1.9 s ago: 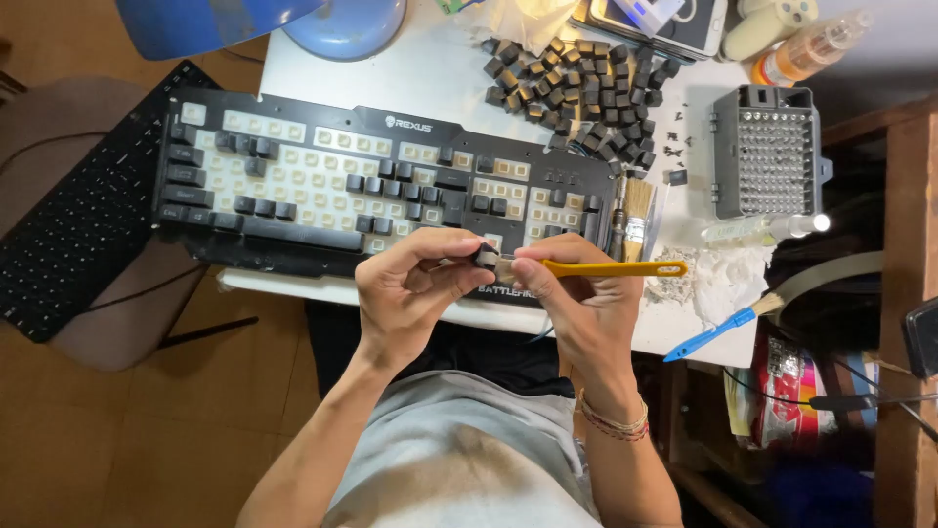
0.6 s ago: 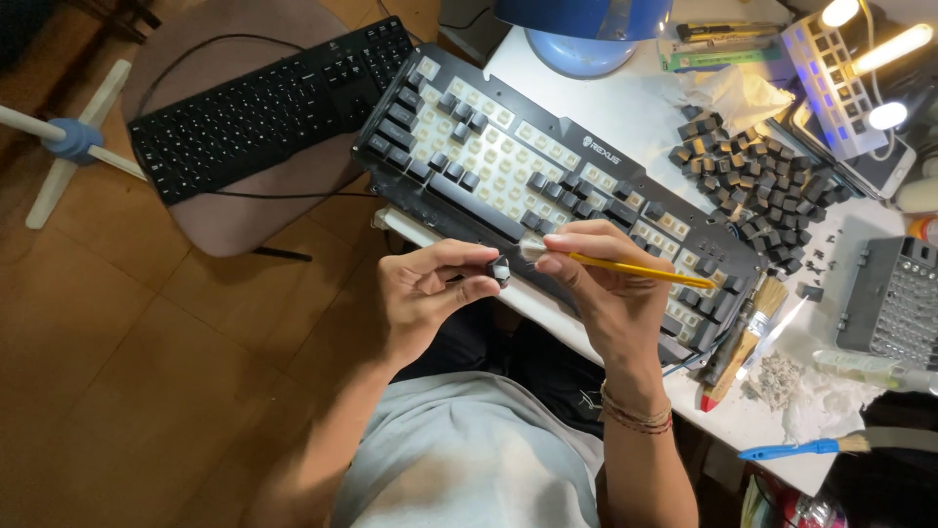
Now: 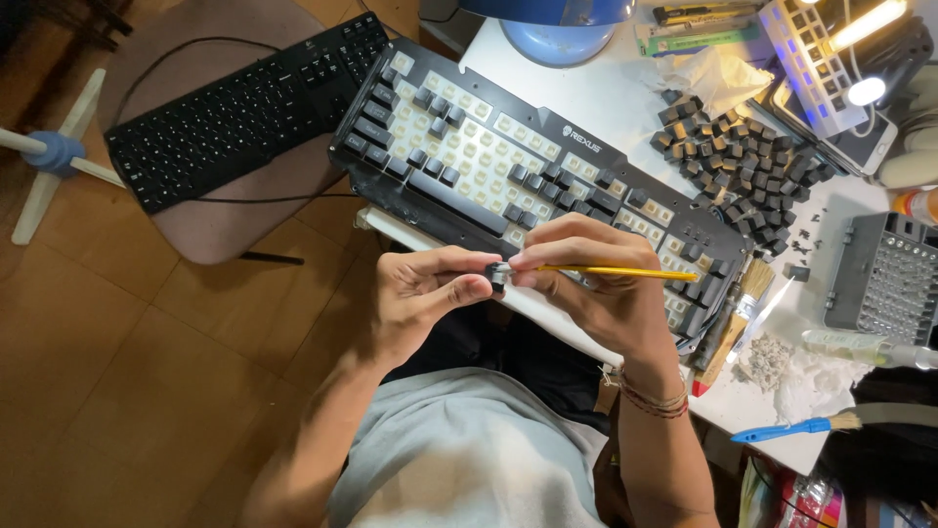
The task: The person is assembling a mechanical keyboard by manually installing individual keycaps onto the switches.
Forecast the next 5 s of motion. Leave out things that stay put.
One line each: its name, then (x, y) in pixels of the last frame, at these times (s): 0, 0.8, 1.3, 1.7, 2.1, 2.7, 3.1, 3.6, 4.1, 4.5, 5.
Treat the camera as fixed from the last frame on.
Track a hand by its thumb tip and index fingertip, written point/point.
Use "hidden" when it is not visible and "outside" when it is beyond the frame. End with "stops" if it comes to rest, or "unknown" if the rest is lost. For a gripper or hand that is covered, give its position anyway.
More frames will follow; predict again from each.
yellow-handled brush: (598, 270) (591, 255) (612, 266) (607, 286) (656, 265) (651, 263) (652, 264) (642, 259) stops
black keycap: (495, 276) (506, 261) (531, 266) (517, 267) (519, 238) (529, 240) (530, 236) (529, 240) hidden hidden hidden
left hand: (486, 282)/(489, 260) (507, 277)/(505, 253) (529, 281)/(528, 266) (516, 284)/(508, 255) (518, 244)/(517, 231) (527, 246)/(519, 229) (529, 242)/(515, 230) (527, 245)/(521, 236) (535, 246)/(536, 244) (524, 240)/(527, 244) (524, 235)/(527, 241)
right hand: (511, 277)/(514, 269) (522, 264)/(518, 253) (539, 262)/(538, 250) (524, 278)/(525, 266) (589, 249)/(589, 242) (590, 249)/(587, 241) (592, 251)/(589, 240) (582, 247)/(579, 239) stops

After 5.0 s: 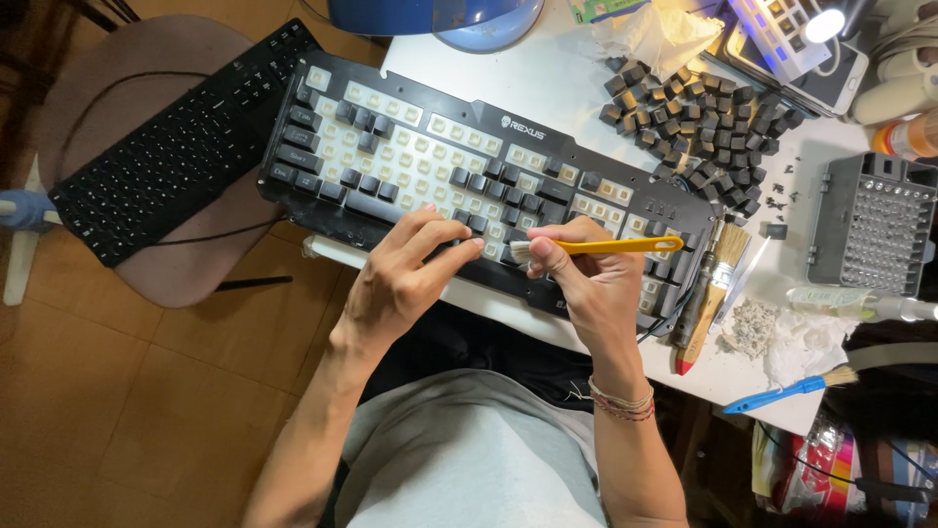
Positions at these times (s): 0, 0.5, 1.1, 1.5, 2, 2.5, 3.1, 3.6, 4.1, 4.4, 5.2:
yellow-handled brush: (598, 246) (597, 244) (595, 245) (600, 248) (693, 220) (763, 136) (775, 139) (674, 235) (622, 280) (594, 255) (520, 262)
black keycap: hidden hidden hidden hidden hidden hidden (649, 113) (602, 221) (543, 242) (516, 248) (440, 244)
left hand: (470, 240)/(473, 248) (469, 244)/(466, 247) (464, 239)/(464, 251) (469, 244)/(469, 253) (562, 221)/(565, 220) (575, 97)/(619, 58) (650, 129)/(667, 99) (608, 237)/(608, 208) (545, 258)/(548, 228) (515, 271)/(514, 235) (439, 255)/(436, 227)
right hand: (534, 241)/(530, 230) (534, 239)/(530, 228) (533, 240)/(529, 228) (536, 242)/(532, 231) (618, 200)/(615, 195) (695, 107)/(686, 106) (703, 118)/(690, 118) (626, 227)/(618, 220) (558, 253)/(568, 234) (538, 240)/(537, 222) (444, 255)/(451, 240)

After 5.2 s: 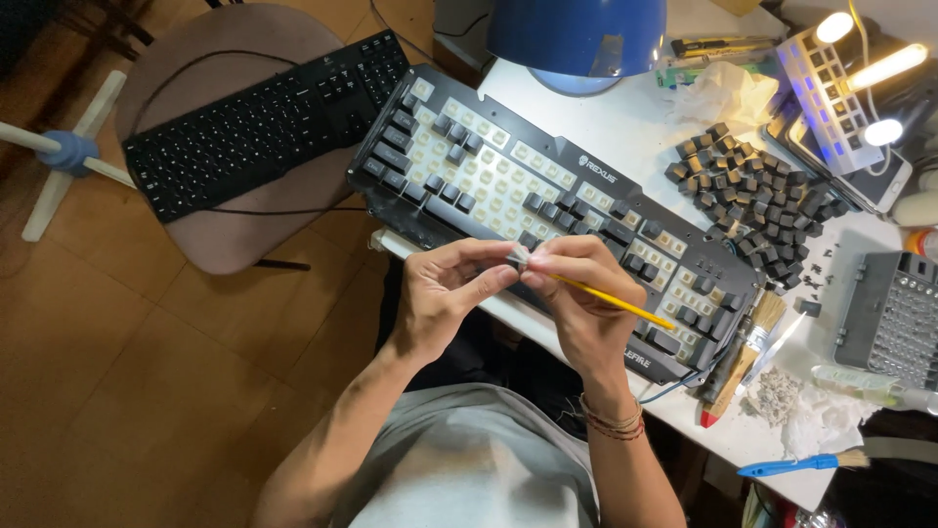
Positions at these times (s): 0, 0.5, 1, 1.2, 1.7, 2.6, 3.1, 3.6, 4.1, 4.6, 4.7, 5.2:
yellow-handled brush: (594, 292) (601, 278) (609, 272) (600, 275) (597, 283) (653, 279) (649, 274) stops
black keycap: (514, 261) (515, 262) (526, 265) (523, 265) (523, 264) (516, 236) (524, 243) (517, 244) (521, 252) (522, 257) (520, 255) (518, 246)
left hand: (512, 271)/(512, 244) (513, 274)/(512, 245) (528, 279)/(527, 250) (524, 279)/(522, 252) (524, 279)/(519, 254) (509, 242)/(522, 229) (516, 251)/(514, 212) (519, 255)/(519, 225) (533, 264)/(524, 245) (541, 275)/(523, 257) (539, 271)/(519, 254) (531, 251)/(515, 244)
right hand: (520, 272)/(532, 259) (535, 267)/(542, 252) (554, 259)/(559, 245) (536, 268)/(541, 255) (535, 272)/(539, 260) (597, 257)/(599, 246) (592, 254)/(595, 243) (590, 255)/(593, 244) (592, 261)/(595, 250) (591, 263)/(594, 252) (587, 261)/(591, 251) (597, 252)/(576, 270)

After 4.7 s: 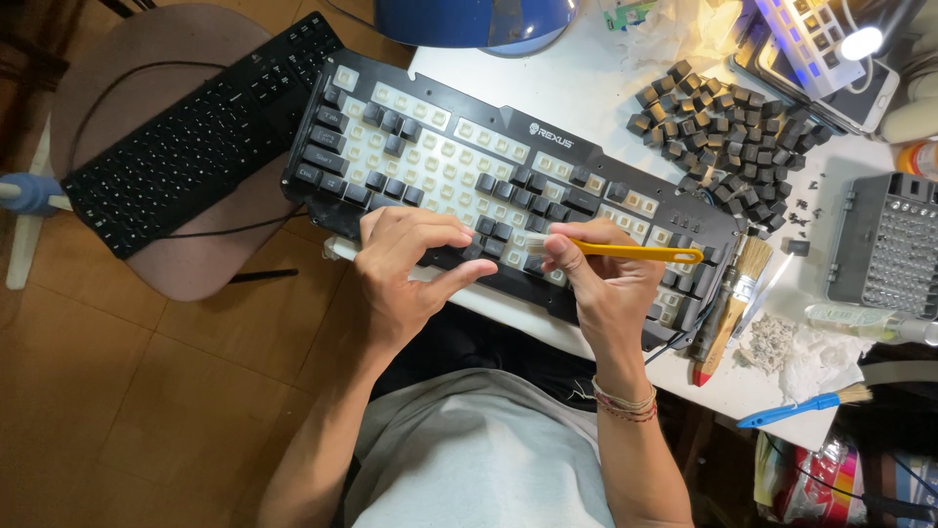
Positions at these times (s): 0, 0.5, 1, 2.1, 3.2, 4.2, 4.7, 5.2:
yellow-handled brush: (611, 249) (608, 251) (564, 248) (559, 236) (590, 211) (602, 217) (604, 215) (535, 176)
black keycap: (472, 245) (469, 236) (469, 223) (470, 217) hidden hidden (478, 223) (380, 164)
black keycap: (501, 232) (501, 232) (501, 232) (501, 232) (508, 219) (518, 219) (518, 219) (467, 190)
left hand: (495, 259)/(470, 245) (485, 238)/(465, 234) (483, 226)/(466, 221) (470, 224)/(470, 214) (505, 235)/(512, 205) (502, 216)/(483, 219) (502, 223)/(484, 210) (391, 171)/(380, 155)
right hand: (548, 238)/(552, 226) (555, 229)/(537, 251) (525, 233)/(521, 266) (535, 226)/(541, 272) (510, 226)/(561, 252) (524, 219)/(569, 250) (524, 222)/(566, 251) (467, 189)/(506, 218)

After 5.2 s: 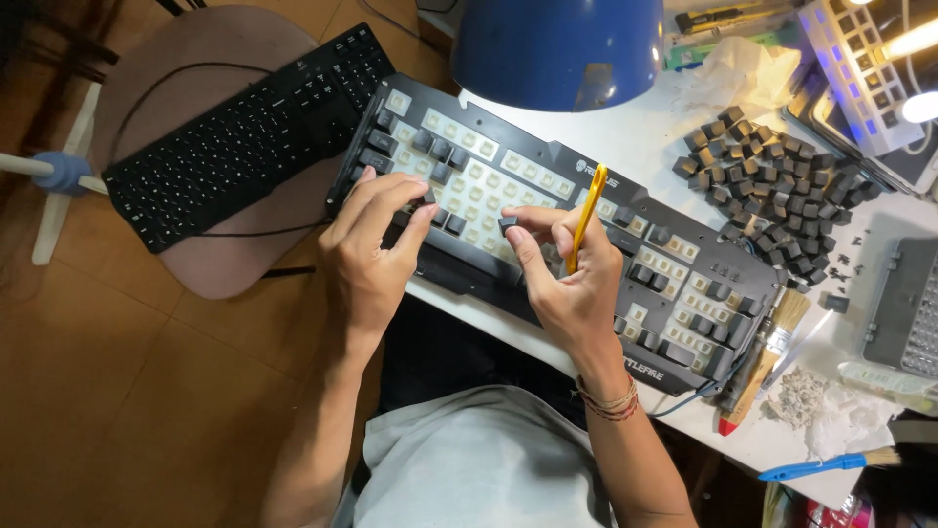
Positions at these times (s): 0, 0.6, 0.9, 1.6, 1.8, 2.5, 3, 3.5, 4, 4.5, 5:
yellow-handled brush: (585, 221) (576, 216) (570, 215) (551, 214) (552, 214) (594, 213) (647, 232) (661, 242) (659, 252) (614, 218) (575, 242)
black keycap: (428, 195) (424, 167) (426, 164) hidden hidden hidden (424, 165) stops
black keycap: (509, 223) (502, 217) (496, 219) (479, 216) (479, 216) (503, 221) (537, 258) (520, 258) (527, 261) (517, 257) (510, 250)
left hand: (438, 201)/(429, 186) (420, 175)/(423, 174) (430, 177)/(427, 173) (429, 165)/(423, 156) (431, 164)/(428, 160) (424, 177)/(427, 169) (532, 272)/(534, 249) (516, 259)/(520, 262) (524, 262)/(525, 268) (518, 260)/(517, 257) (507, 255)/(506, 251)
right hand: (513, 227)/(551, 260) (509, 222)/(540, 255) (503, 222)/(533, 254) (486, 218)/(519, 249) (488, 218)/(517, 249) (509, 226)/(553, 247) (557, 256)/(603, 272) (584, 257)/(619, 277) (583, 265)/(620, 287) (605, 244)/(577, 266) (544, 240)/(534, 241)

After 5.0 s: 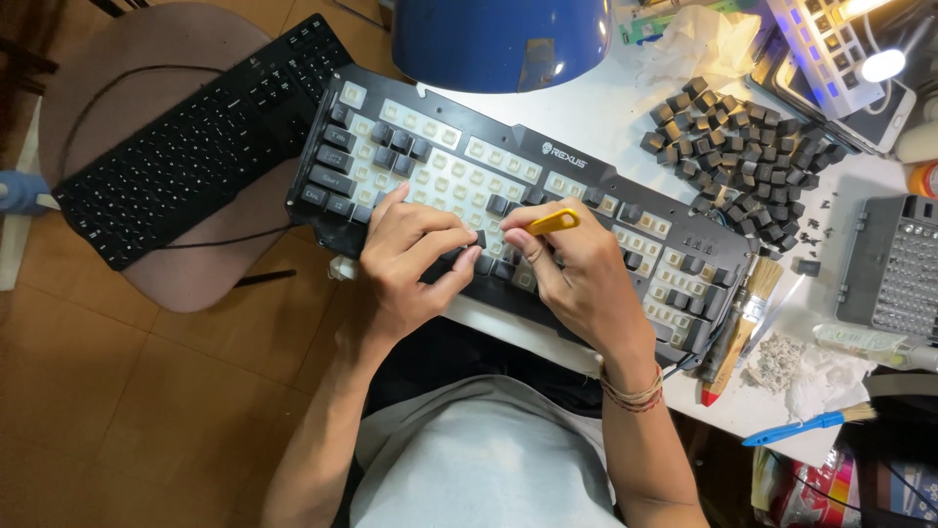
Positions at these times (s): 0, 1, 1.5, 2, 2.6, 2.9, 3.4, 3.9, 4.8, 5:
yellow-handled brush: (542, 226) (549, 242) (580, 239) (582, 240) (584, 243) (577, 244) (575, 247) (588, 261) (574, 255) (580, 234)
black keycap: (479, 239) (467, 236) (501, 249) hidden hidden hidden hidden hidden hidden hidden
left hand: (476, 244)/(474, 241) (466, 243)/(462, 238) (498, 243)/(495, 254) (498, 244)/(495, 256) (495, 242)/(493, 251) (493, 237)/(506, 247) (499, 242)/(506, 249) (485, 239)/(500, 244) (563, 277)/(566, 262) (622, 299)/(621, 302)
right hand: (512, 226)/(501, 228) (510, 234)/(500, 232) (549, 231)/(534, 222) (550, 231)/(536, 222) (551, 233)/(536, 226) (540, 234)/(530, 228) (541, 237)/(527, 231) (554, 251)/(542, 243) (564, 286)/(583, 246) (653, 304)/(648, 295)

